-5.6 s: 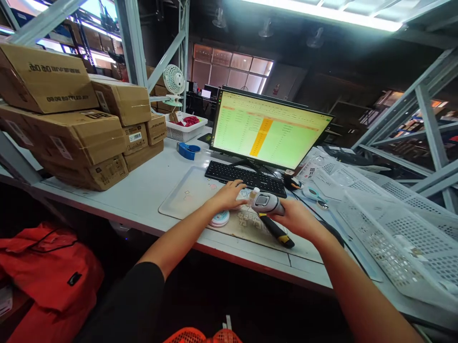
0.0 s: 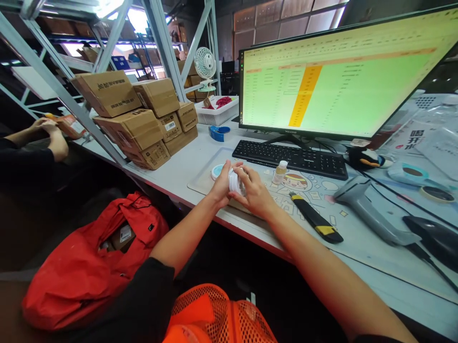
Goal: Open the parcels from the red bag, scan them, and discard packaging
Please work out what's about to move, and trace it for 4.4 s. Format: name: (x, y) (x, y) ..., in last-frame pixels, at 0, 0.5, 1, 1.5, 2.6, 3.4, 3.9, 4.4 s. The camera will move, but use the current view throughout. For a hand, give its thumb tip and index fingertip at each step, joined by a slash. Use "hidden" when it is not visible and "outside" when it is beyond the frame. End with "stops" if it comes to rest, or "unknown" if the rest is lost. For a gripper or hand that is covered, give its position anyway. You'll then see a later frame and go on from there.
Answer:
round white jar: (235, 182) (245, 173) (246, 176) hidden hidden hidden hidden hidden
round white jar with blue label: (218, 171) (218, 171) (223, 170) (241, 179) (245, 172) (250, 174) (249, 175) (257, 173)
left hand: (229, 156)/(243, 162) (242, 172)/(251, 158) (235, 175)/(229, 157) (249, 193)/(251, 161) (228, 149)/(240, 154) (247, 182)/(245, 179) (246, 182)/(246, 182) (238, 175)/(234, 179)
right hand: (229, 191)/(230, 167) (247, 174)/(239, 162) (241, 180)/(245, 166) (242, 173)/(237, 162) (240, 182)/(243, 163) (254, 173)/(251, 157) (253, 173)/(248, 157) (270, 161)/(251, 158)

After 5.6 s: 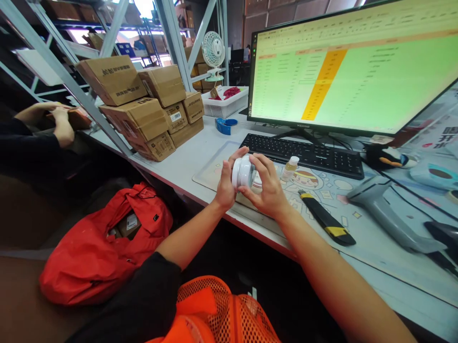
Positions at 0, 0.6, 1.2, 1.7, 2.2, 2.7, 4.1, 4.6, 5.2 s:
round white jar with blue label: (243, 172) (253, 179) (256, 186) (243, 181) (229, 185) (237, 184) hidden hidden hidden
black computer mouse: (445, 238) (445, 238) (445, 238) (445, 238) (445, 238) (445, 238) (445, 238) (451, 236) outside
left hand: (221, 157)/(246, 149) (259, 200)/(270, 157) (267, 208)/(280, 185) (253, 199)/(264, 189) (244, 184)/(240, 185) (248, 181)/(248, 181) (275, 178)/(270, 157) (257, 181)/(256, 162) (257, 181)/(256, 163)
right hand: (238, 188)/(247, 157) (263, 179)/(246, 160) unknown

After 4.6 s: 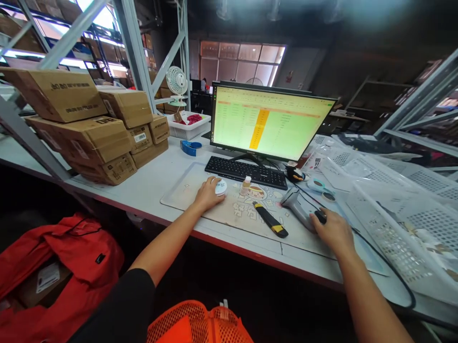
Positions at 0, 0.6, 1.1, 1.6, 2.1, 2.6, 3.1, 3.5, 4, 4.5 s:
black computer mouse: (322, 218) (329, 222) (334, 220) (331, 221) (331, 222) (331, 222) (331, 222) (331, 222) stops
right hand: (313, 214)/(320, 210) (325, 221)/(326, 211) (330, 221)/(331, 213) (327, 222)/(327, 213) (328, 223)/(326, 214) (328, 223)/(326, 214) (328, 223)/(326, 214) (327, 222)/(326, 214) stops

